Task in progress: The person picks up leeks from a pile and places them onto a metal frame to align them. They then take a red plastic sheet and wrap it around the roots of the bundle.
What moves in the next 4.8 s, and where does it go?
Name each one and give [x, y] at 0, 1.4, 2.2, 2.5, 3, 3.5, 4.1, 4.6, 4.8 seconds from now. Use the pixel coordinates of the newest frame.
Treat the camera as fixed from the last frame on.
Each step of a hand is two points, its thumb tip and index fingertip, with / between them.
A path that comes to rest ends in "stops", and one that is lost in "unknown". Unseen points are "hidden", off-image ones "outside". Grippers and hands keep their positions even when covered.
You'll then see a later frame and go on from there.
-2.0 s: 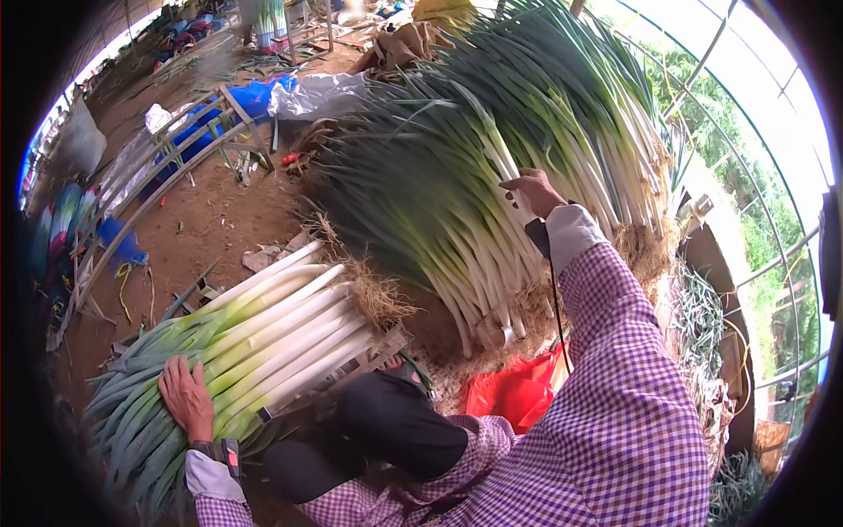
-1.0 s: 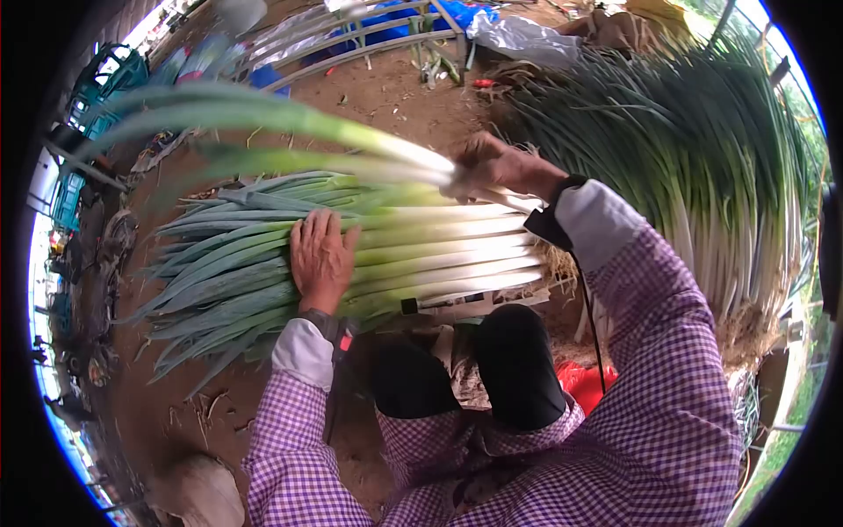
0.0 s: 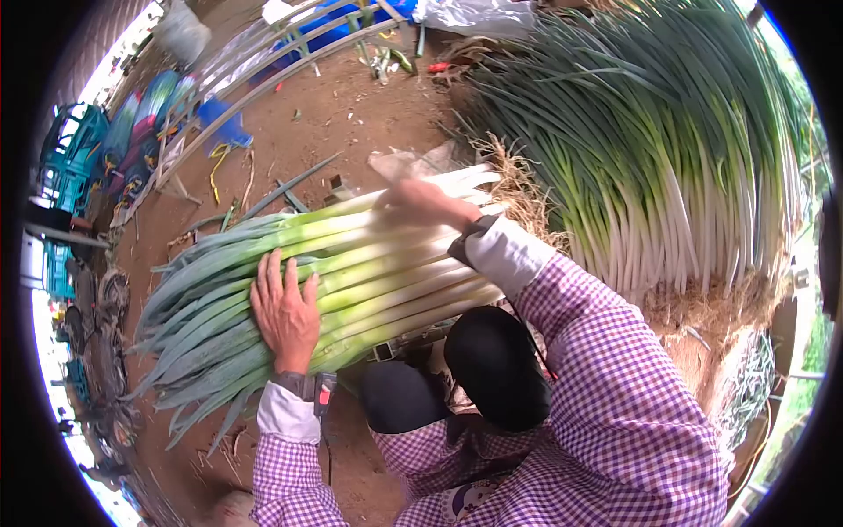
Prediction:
pair of leeks: [336, 227] [313, 234] [326, 232] [332, 238] [327, 241] [356, 239] hidden hidden hidden
right hand: [378, 228]/[378, 208] [398, 219]/[401, 208] [410, 223]/[399, 205] [407, 228]/[400, 219] [410, 229]/[402, 225] [405, 229]/[404, 218] [446, 210]/[445, 199] [482, 205]/[469, 196] [480, 197]/[472, 188]

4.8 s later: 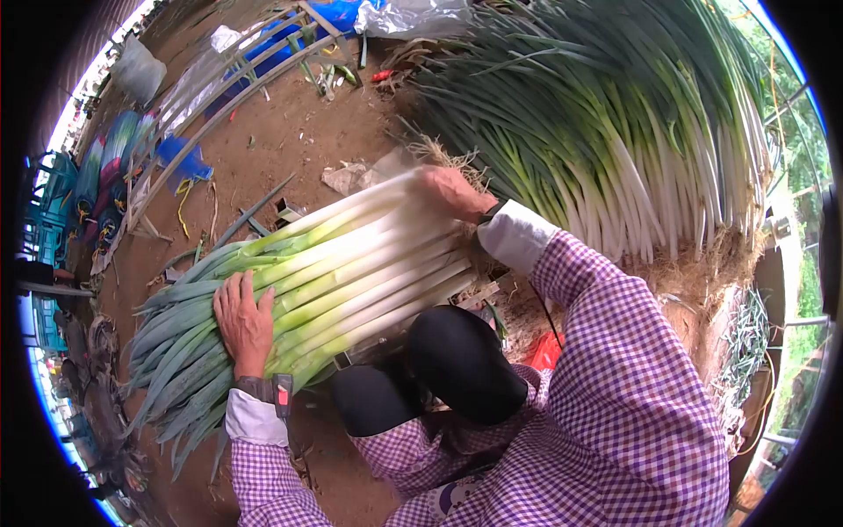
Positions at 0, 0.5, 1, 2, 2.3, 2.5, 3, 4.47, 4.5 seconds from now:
single leek: hidden hidden hidden [591, 125] [497, 118] [321, 115] [287, 242] hidden hidden
right hand: [419, 198]/[409, 191] [399, 221]/[407, 201] [399, 222]/[412, 200] [596, 173]/[594, 168] [516, 175]/[505, 158] [393, 189]/[380, 160] [348, 226]/[339, 217] [378, 211]/[384, 207] [379, 210]/[384, 205]

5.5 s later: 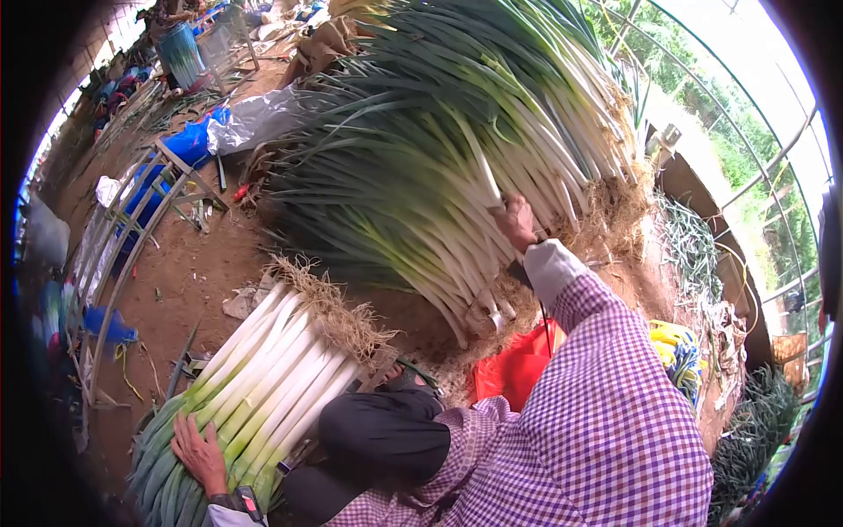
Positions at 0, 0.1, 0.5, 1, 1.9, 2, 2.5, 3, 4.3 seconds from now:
single leek: [479, 161] [466, 165] [432, 191] [199, 312] [196, 387] [191, 396] [188, 411] [194, 407] [193, 417]
left hand: [207, 429]/[189, 419] [207, 429]/[189, 418] [208, 427]/[190, 418] [210, 427]/[189, 417] [210, 425]/[189, 415] [211, 426]/[190, 415] [199, 432]/[189, 429] [181, 425]/[166, 412] [154, 440]/[154, 446]
right hand: [491, 208]/[501, 201] [475, 240]/[484, 238] [436, 247]/[442, 235] [260, 382]/[256, 350] [223, 368]/[215, 361] [228, 372]/[216, 364] [230, 375]/[222, 373] [231, 370]/[226, 370] [232, 381]/[228, 376]

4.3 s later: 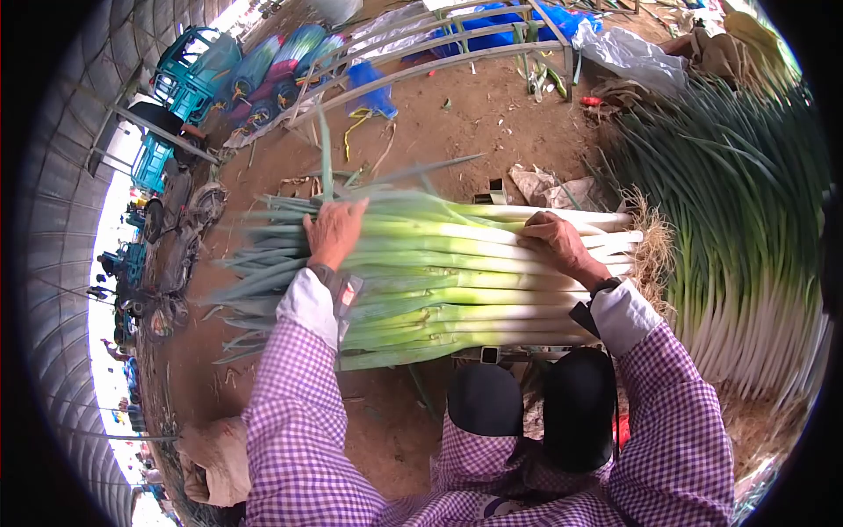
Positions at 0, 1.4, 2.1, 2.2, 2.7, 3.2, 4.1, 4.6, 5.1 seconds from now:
single leek: [441, 231] [492, 232] hidden hidden hidden hidden hidden hidden hidden
pair of leeks: hidden hidden hidden hidden hidden hidden [773, 297] [771, 284] [772, 276]
left hand: [364, 207]/[351, 209] [451, 236]/[442, 209] [441, 234]/[437, 206] [442, 235]/[438, 206] unknown
right hand: [522, 244]/[521, 237] [549, 248]/[546, 234] [579, 238]/[577, 231] [582, 241]/[579, 233] [593, 255]/[596, 228] unknown

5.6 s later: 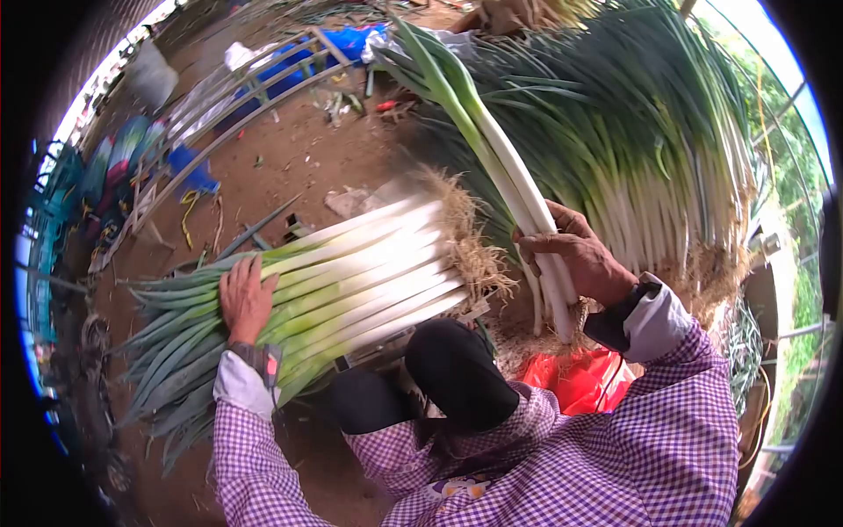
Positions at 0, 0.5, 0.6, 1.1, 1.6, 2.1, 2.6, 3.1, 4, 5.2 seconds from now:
pair of leeks: [494, 148] [250, 180] [258, 228] [266, 249] [266, 249] [288, 244] [298, 243] [289, 244] [271, 249] [260, 250]
left hand: [273, 279]/[257, 256] [273, 280]/[254, 255] [273, 281]/[253, 259] [264, 281]/[251, 267] [247, 272]/[235, 255] [253, 270]/[242, 260] [253, 271]/[244, 258] [255, 272]/[245, 260] [230, 248]/[235, 230] [236, 254]/[231, 247]
right hand: [527, 239]/[516, 214] [367, 206]/[351, 189] [366, 220]/[348, 204] [366, 236]/[357, 218] [368, 240]/[357, 222] [353, 236]/[352, 213] [351, 228]/[350, 220] [361, 221]/[356, 213] stops

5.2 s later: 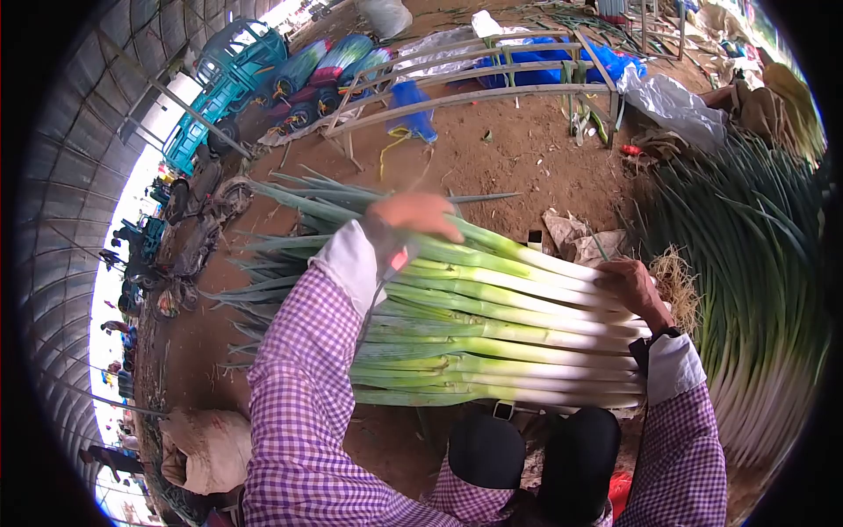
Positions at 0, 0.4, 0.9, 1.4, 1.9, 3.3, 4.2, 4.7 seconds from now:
left hand: [455, 236]/[448, 221] [426, 207]/[422, 205] [397, 205]/[384, 212] [394, 216]/[384, 217] [392, 224]/[394, 219] [433, 234]/[434, 217] [440, 234]/[438, 221] [445, 240]/[440, 232]
right hand: [599, 286]/[597, 272] [599, 285]/[597, 272] [599, 285]/[600, 272] [598, 284]/[600, 272] [599, 280]/[599, 268] [608, 281]/[608, 267] [570, 276]/[570, 257] [567, 276]/[569, 263]

